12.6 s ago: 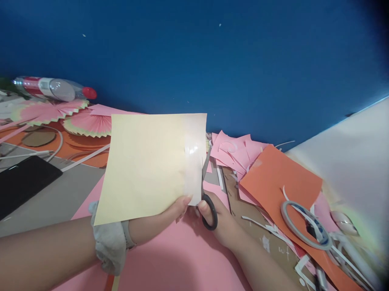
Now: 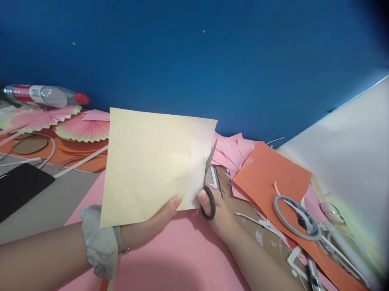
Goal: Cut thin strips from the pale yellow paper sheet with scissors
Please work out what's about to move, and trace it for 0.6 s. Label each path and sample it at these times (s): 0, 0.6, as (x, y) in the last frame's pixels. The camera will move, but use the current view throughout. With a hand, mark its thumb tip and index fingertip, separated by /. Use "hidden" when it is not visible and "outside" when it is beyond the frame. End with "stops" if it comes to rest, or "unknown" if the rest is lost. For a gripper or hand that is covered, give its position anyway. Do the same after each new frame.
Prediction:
right hand: (197, 189)/(188, 200) (196, 184)/(179, 181)

